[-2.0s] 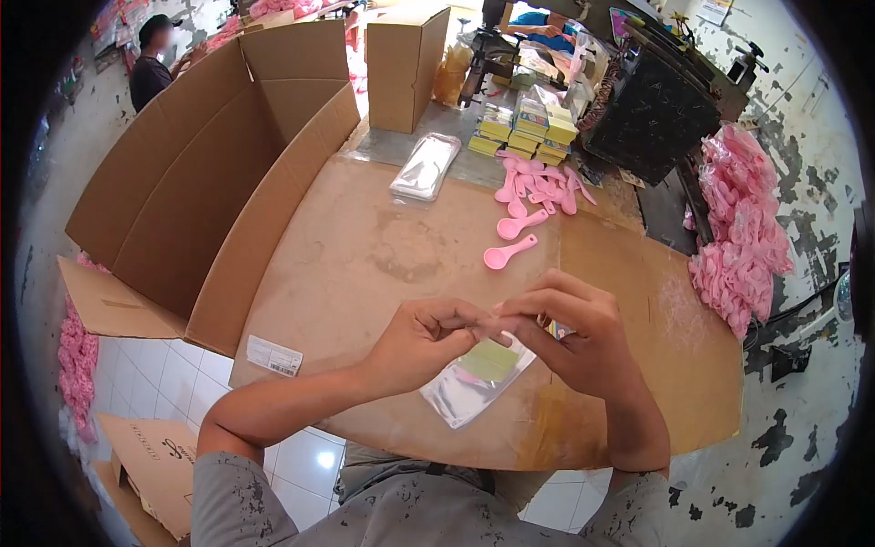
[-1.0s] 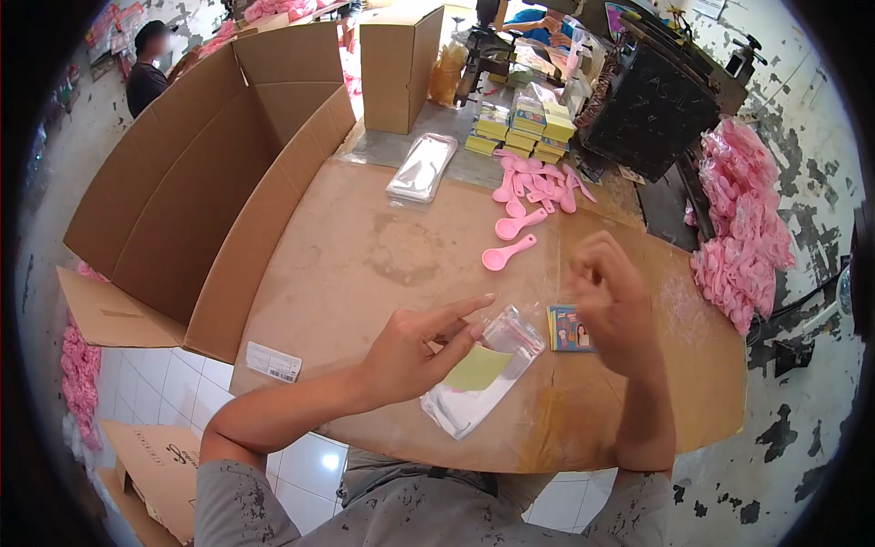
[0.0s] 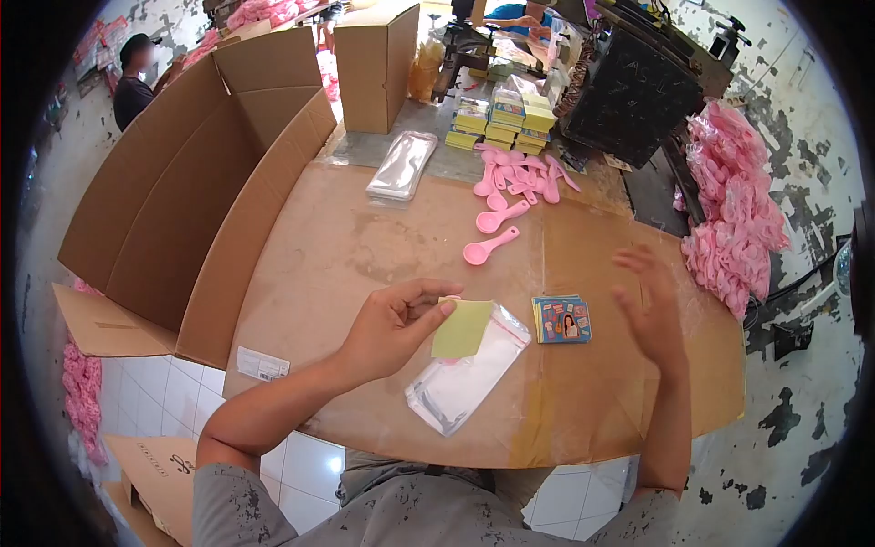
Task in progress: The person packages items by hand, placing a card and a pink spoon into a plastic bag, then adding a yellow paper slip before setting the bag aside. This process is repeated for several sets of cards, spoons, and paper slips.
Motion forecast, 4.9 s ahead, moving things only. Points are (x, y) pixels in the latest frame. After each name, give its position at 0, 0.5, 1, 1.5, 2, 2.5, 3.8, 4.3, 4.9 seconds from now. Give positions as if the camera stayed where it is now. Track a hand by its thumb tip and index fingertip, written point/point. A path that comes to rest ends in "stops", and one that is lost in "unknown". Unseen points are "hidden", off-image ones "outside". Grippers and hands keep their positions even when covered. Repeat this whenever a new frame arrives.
clear bag with card and pink spoon: (462, 330) (469, 335) (479, 349) (478, 350) (475, 333) (261, 157) hidden hidden hidden
clear plastic bag: (468, 372) (468, 372) (468, 372) (468, 372) (468, 372) (468, 372) (469, 362) (453, 349) (460, 361)
blue picture card with yellow back: (563, 320) (563, 320) (563, 320) (563, 320) (563, 320) (563, 320) (518, 348) (528, 336) (514, 332)
left hand: (450, 308)/(458, 291) (447, 307)/(461, 301) (451, 324)/(465, 309) (454, 321)/(466, 307) (451, 308)/(461, 288) (290, 197)/(312, 177) (467, 332)/(467, 323) (458, 317)/(462, 305) (475, 352)/(485, 321)
right hand: (618, 294)/(623, 262) (494, 315)/(487, 301) (509, 316)/(498, 311) (506, 322)/(498, 311) (501, 342)/(492, 320) (580, 294)/(580, 274) (521, 362)/(514, 351) (528, 348)/(525, 328) (517, 335)/(519, 311)

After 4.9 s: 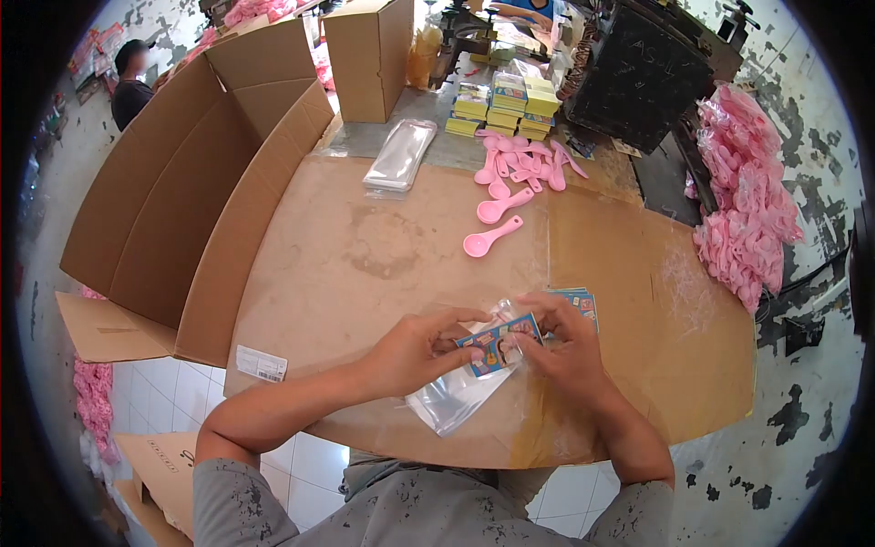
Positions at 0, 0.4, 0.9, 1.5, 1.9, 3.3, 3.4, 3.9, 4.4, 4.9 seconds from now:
clear plastic bag: (453, 364) (433, 355) (419, 342) (426, 351) (423, 371) (414, 370) (419, 368) (427, 373) (427, 369) (440, 372)
blue picture card with yellow back: (499, 345) (425, 349) (405, 342) (416, 350) (400, 383) (373, 392) (383, 388) (399, 390) (404, 387) (424, 393)
pink plastic spoon: (491, 237) (491, 237) (501, 266) (496, 309) (439, 366) hidden hidden hidden hidden hidden
left hand: (473, 351)/(484, 318) (458, 333)/(467, 297) (449, 315)/(459, 285) (453, 324)/(464, 307) (455, 335)/(475, 323) (442, 333)/(455, 288) (444, 335)/(449, 286) (454, 347)/(465, 292) (448, 340)/(467, 300) (454, 346)/(470, 299)
right hand: (517, 334)/(519, 308) (507, 320)/(498, 312) (513, 274)/(508, 259) (509, 311)/(498, 300) (497, 318)/(448, 280) (465, 310)/(463, 287) (462, 312)/(462, 287) (502, 305)/(505, 280) (501, 287)/(507, 276) (491, 319)/(496, 306)

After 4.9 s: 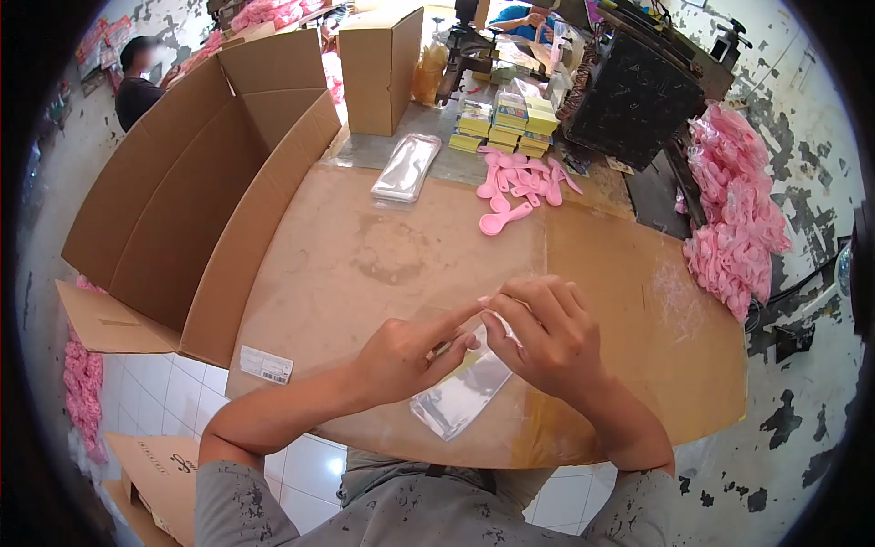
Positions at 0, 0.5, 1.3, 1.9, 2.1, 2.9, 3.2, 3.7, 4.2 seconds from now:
clear plastic bag: (461, 358) (447, 344) (455, 329) (455, 327) (453, 326) (471, 345) (476, 347) stops
blue picture card with yellow back: (462, 362) (447, 346) (455, 329) (455, 327) (453, 326) (471, 345) (476, 347) stops
pink plastic spoon: hidden hidden (448, 361) (446, 359) (446, 358) (467, 376) (471, 379) stops
left hand: (462, 345)/(479, 300) (447, 315)/(452, 269) (444, 293)/(456, 279) (444, 300)/(454, 291) (441, 296)/(453, 290) (456, 317)/(466, 306) stops
right hand: (499, 318)/(505, 304) (641, 293)/(640, 290) (697, 271)/(690, 255) (682, 277)/(684, 263) (678, 270)/(672, 253) (495, 322)/(489, 311) (503, 324)/(495, 315) (510, 326)/(500, 318) (505, 324)/(498, 301)

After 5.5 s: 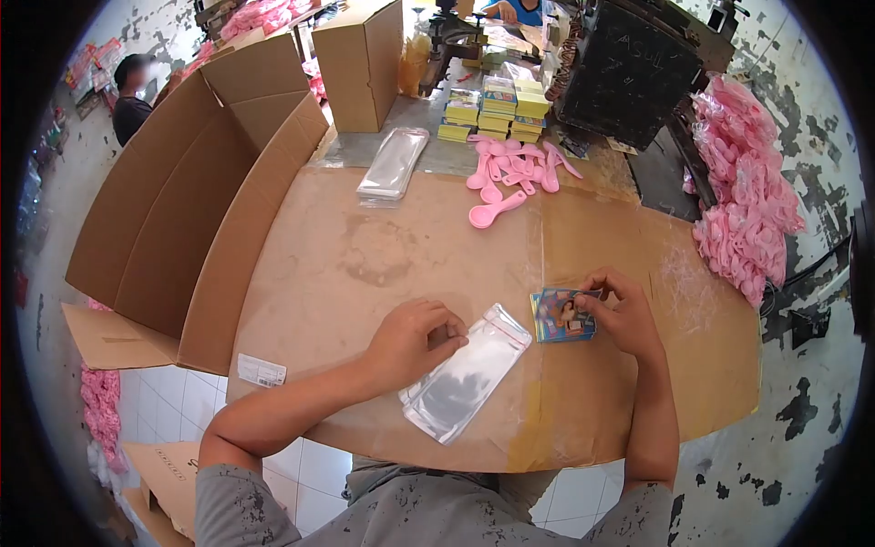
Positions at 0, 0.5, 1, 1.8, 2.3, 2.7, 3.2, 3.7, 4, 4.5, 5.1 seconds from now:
clear plastic bag: (468, 373) (434, 336) (437, 366) (431, 353) (426, 356) (430, 359) (427, 360) (419, 362) (424, 365) (428, 363) (426, 356)
blue picture card with yellow back: (565, 312) (514, 334) (518, 320) (437, 346) (428, 344) (433, 350) (429, 355) (420, 356) (426, 361) (432, 360) (427, 352)
bunch of pink plastic spoons: (518, 165) (518, 165) (518, 165) (518, 165) (495, 161) (484, 171) (480, 234) stops
pink plastic spoon: (495, 211) (495, 211) (495, 211) (495, 211) (495, 211) (498, 234) hidden hidden hidden hidden hidden
pink plastic spoon: hidden hidden hidden hidden hidden hidden hidden hidden hidden (497, 195) (498, 254)
left hand: (464, 346)/(456, 334) (441, 323)/(448, 299) (465, 343)/(468, 320) (451, 324)/(461, 301) (448, 327)/(459, 302) (451, 330)/(462, 310) (453, 332)/(459, 322) (448, 336)/(457, 325) (452, 338)/(458, 327) (449, 332)/(460, 313) (441, 322)/(453, 300)
right hand: (580, 305)/(584, 294) (531, 328)/(527, 312) (539, 314)/(538, 296) (524, 244)/(517, 225) (501, 155)/(516, 139) (498, 191)/(507, 166) (480, 156)/(486, 140) (475, 177)/(484, 156) (500, 190)/(510, 192) (496, 195)/(498, 181) (505, 237)/(499, 194)

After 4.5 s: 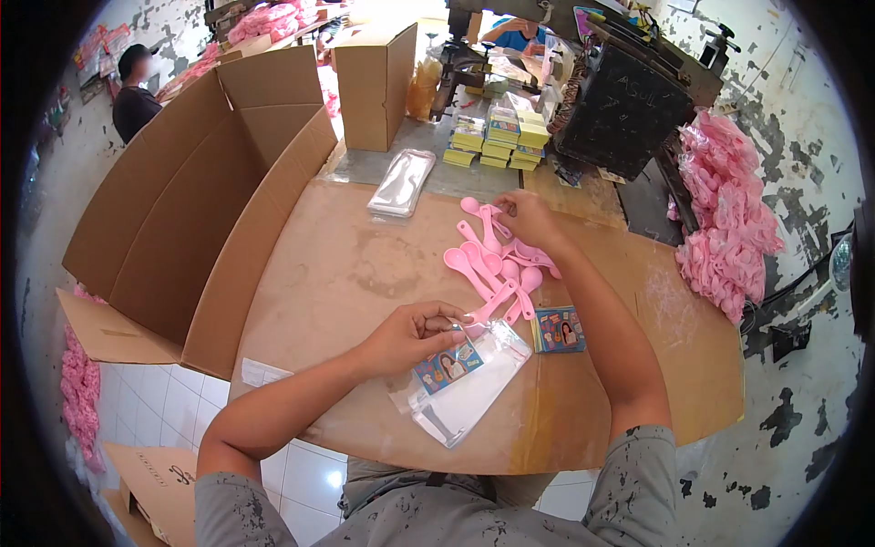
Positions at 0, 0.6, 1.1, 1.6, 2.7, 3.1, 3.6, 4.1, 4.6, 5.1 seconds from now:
clear plastic bag: (439, 369) (439, 362) (441, 375) (429, 375) (455, 362) (449, 367) (450, 374) (452, 363) (470, 360) (473, 356)
blue picture card with yellow back: (447, 365) (446, 358) (448, 371) (438, 369) (455, 364) (449, 369) (450, 377) (452, 364) (470, 360) (473, 356)
pink plastic spoon: (499, 219) (507, 271) (491, 305) (430, 383) hidden hidden hidden hidden hidden (461, 386)
left hand: (459, 341)/(468, 324) (455, 330)/(463, 312) (459, 335)/(469, 322) (458, 335)/(469, 321) (448, 333)/(464, 309) (449, 331)/(461, 298) (452, 345)/(463, 306) (448, 326)/(458, 294) (458, 331)/(470, 312) (454, 330)/(461, 319)
right hand: (498, 219)/(500, 206) (513, 256)/(510, 218) (504, 296)/(516, 256) (480, 349)/(471, 347) (491, 495)/(507, 508) (479, 362)/(475, 334) (501, 276)/(505, 266) (698, 311)/(694, 301) (499, 344)/(492, 320) (499, 334)/(493, 324)

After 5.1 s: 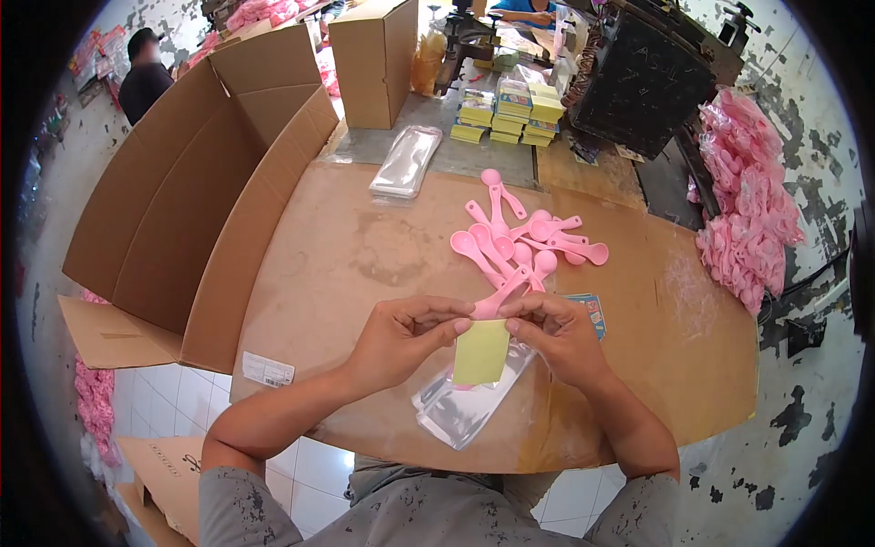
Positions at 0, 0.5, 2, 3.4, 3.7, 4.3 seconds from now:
clear plastic bag: (466, 402) (466, 402) (466, 402) (459, 370) (467, 381) (459, 379)
blue picture card with yellow back: (589, 313) (589, 313) (574, 321) (534, 327) (506, 365) (465, 372)
left hand: (459, 325)/(468, 311) (455, 334)/(470, 321) (462, 340)/(458, 314) (479, 346)/(482, 318) (483, 367)/(495, 332) (476, 351)/(486, 315)
right hand: (509, 329)/(503, 318) (524, 330)/(513, 322) (586, 322)/(584, 301) (559, 328)/(558, 305) (528, 356)/(520, 336) (549, 301)/(548, 282)

